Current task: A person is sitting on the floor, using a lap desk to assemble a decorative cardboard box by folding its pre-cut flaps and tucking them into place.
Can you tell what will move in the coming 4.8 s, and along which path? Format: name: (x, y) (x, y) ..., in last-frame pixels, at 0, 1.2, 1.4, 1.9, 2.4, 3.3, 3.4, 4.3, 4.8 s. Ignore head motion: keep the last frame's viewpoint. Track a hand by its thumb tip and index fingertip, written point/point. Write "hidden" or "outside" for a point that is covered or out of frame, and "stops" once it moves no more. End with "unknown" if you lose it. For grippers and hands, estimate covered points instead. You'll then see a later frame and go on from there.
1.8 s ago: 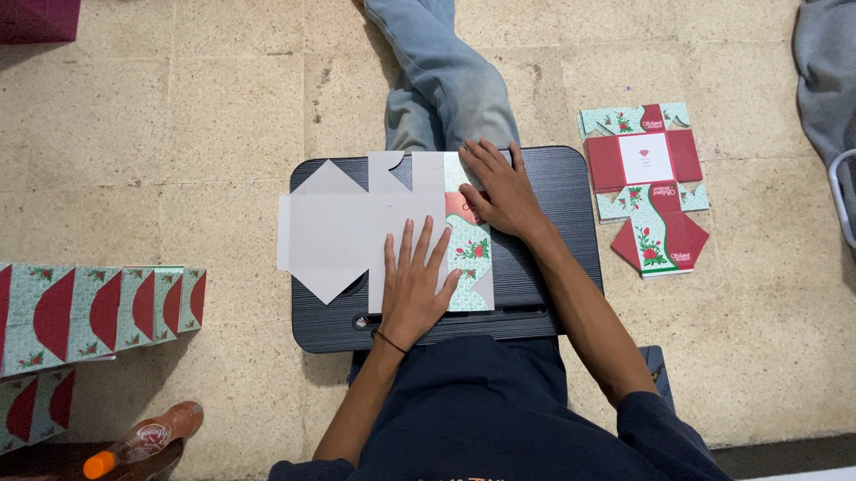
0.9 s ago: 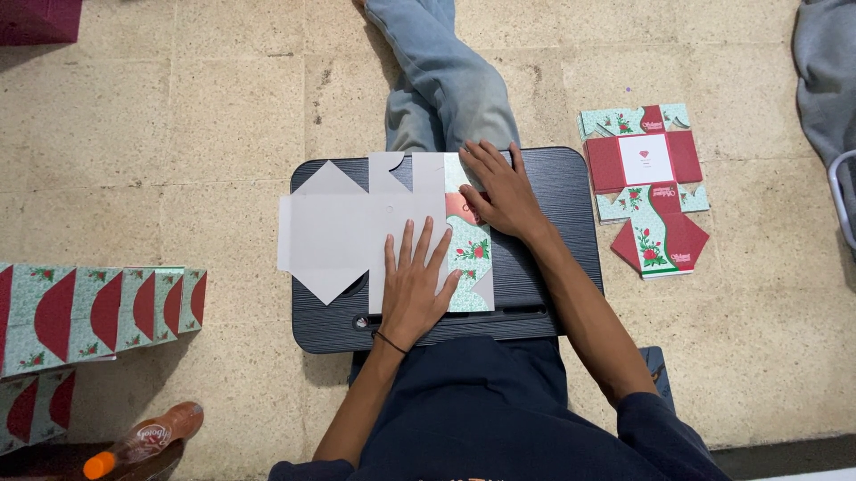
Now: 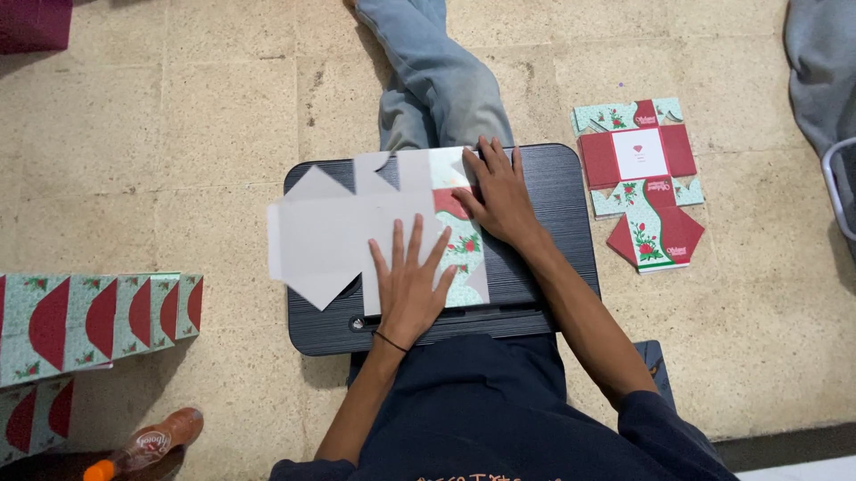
red and mint floral cardboard box blank: (391, 232) (385, 225) (384, 225) (384, 225) (383, 226) (359, 225) (355, 224) (332, 217) (332, 219)
left hand: (456, 265)/(450, 229) (449, 263)/(445, 229) (449, 262)/(445, 228) (452, 258)/(429, 219) (438, 252)/(441, 227) (422, 263)/(418, 226) (422, 260)/(412, 225) (410, 238)/(391, 226) (404, 236)/(390, 229)
right hand: (450, 191)/(463, 151) (471, 199)/(479, 184) (469, 214)/(475, 188) (469, 253)/(468, 189) (470, 256)/(473, 153) (465, 243)/(425, 249) (465, 240)/(438, 244) (432, 238)/(435, 180) (435, 214)/(442, 183)

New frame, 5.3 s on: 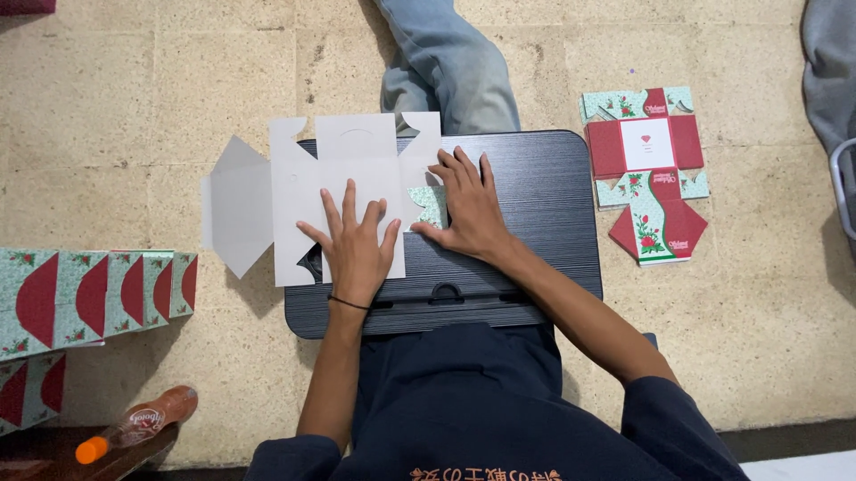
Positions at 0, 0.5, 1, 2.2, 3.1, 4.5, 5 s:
red and mint floral cardboard box blank: (322, 200) (317, 201) (320, 204) (322, 205) (325, 204) (367, 204) (372, 201)
left hand: (398, 221)/(384, 209) outside/(527, 406) outside (434, 218)/(411, 160) (424, 229)/(417, 162) (377, 171)/(385, 145) (392, 161)/(378, 135)
right hand: (408, 229)/(430, 170) (399, 230)/(419, 164) (404, 225)/(412, 170) (426, 219)/(445, 144) (421, 236)/(428, 159) (431, 191)/(448, 143) (453, 170)/(463, 132)

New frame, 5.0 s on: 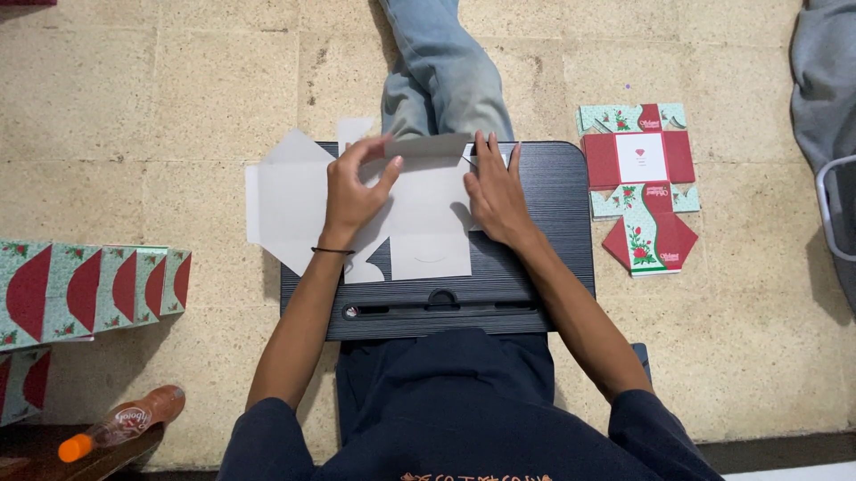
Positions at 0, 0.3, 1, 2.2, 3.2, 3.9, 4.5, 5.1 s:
red and mint floral cardboard box blank: (381, 202) (381, 203) (380, 198) (385, 198) (382, 197) (411, 198) (415, 197) (419, 198)
left hand: (404, 163)/(391, 137) (414, 176)/(410, 176) (423, 187)/(428, 171) (427, 242)/(426, 194) (429, 215)/(419, 173) (431, 225)/(443, 178) (385, 183)/(357, 122) (395, 196)/(371, 124)
right hand: (463, 174)/(473, 137) (466, 172)/(472, 133) (420, 208)/(431, 161) (470, 180)/(447, 164) (427, 210)/(437, 161) (434, 198)/(448, 153) stops

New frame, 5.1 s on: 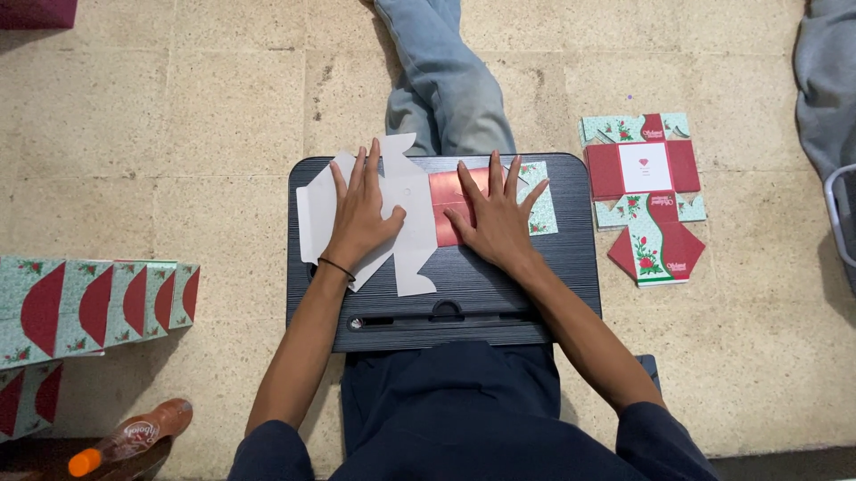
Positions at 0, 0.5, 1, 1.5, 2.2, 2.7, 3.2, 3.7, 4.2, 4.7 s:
red and mint floral cardboard box blank: (425, 212) (435, 208) (455, 211) (461, 212) (463, 210) (463, 210) (467, 209) stops
left hand: (402, 210)/(377, 141) (390, 194)/(399, 156) (424, 215)/(437, 197) (432, 220)/(443, 199) (455, 279)/(447, 199) (457, 295)/(464, 206) (444, 219)/(441, 216) (442, 214)/(438, 205) (459, 246)/(449, 190) (448, 231)/(448, 186)
right hand: (445, 212)/(459, 166) (456, 205)/(472, 161) (476, 195)/(495, 153) (449, 204)/(448, 172) (458, 200)/(447, 176) (471, 201)/(448, 177) (475, 188)/(463, 166) (449, 219)/(455, 197) (450, 219)/(464, 203) (445, 218)/(451, 175)

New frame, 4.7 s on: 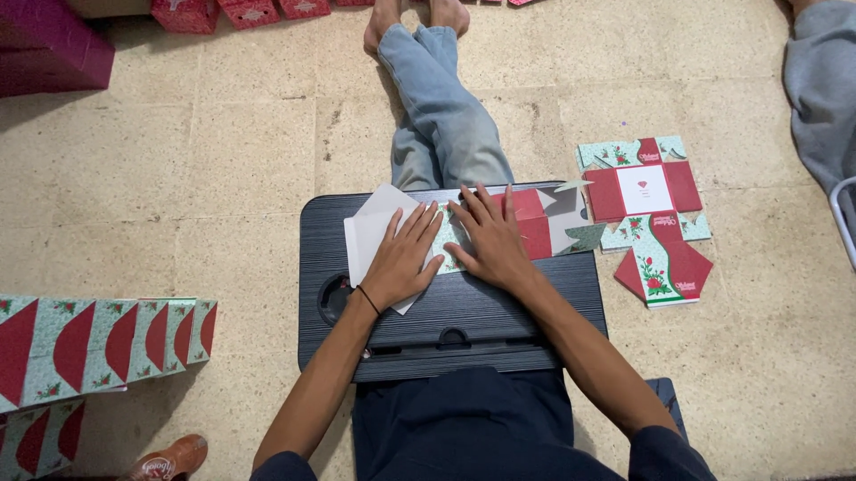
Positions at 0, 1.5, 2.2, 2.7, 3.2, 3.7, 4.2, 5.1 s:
red and mint floral cardboard box blank: (467, 232) (497, 228) stops
left hand: (446, 257)/(444, 214) (427, 239)/(428, 212) stops
right hand: (442, 245)/(446, 203) (456, 232)/(462, 192) (440, 235)/(443, 200) (439, 234)/(450, 198) (439, 235)/(450, 198) (439, 235)/(451, 198) (440, 236)/(438, 203) (439, 236)/(446, 207)

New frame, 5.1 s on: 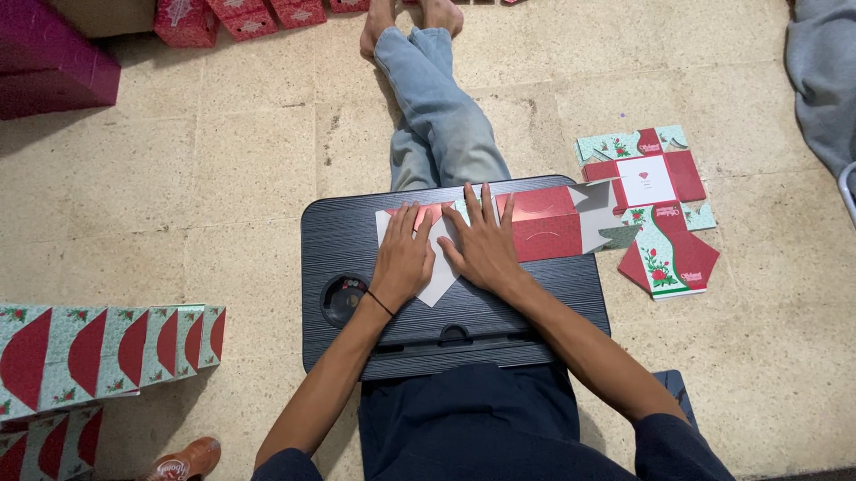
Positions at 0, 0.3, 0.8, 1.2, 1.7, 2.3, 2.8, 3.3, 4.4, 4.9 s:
left hand: (428, 243)/(432, 213) (432, 248)/(440, 213) (433, 247)/(439, 212) (432, 246)/(440, 213) (432, 245)/(439, 213) (433, 244)/(437, 215) (411, 231)/(412, 218) (426, 240)/(426, 230) (416, 230)/(405, 213) (391, 223)/(388, 223)

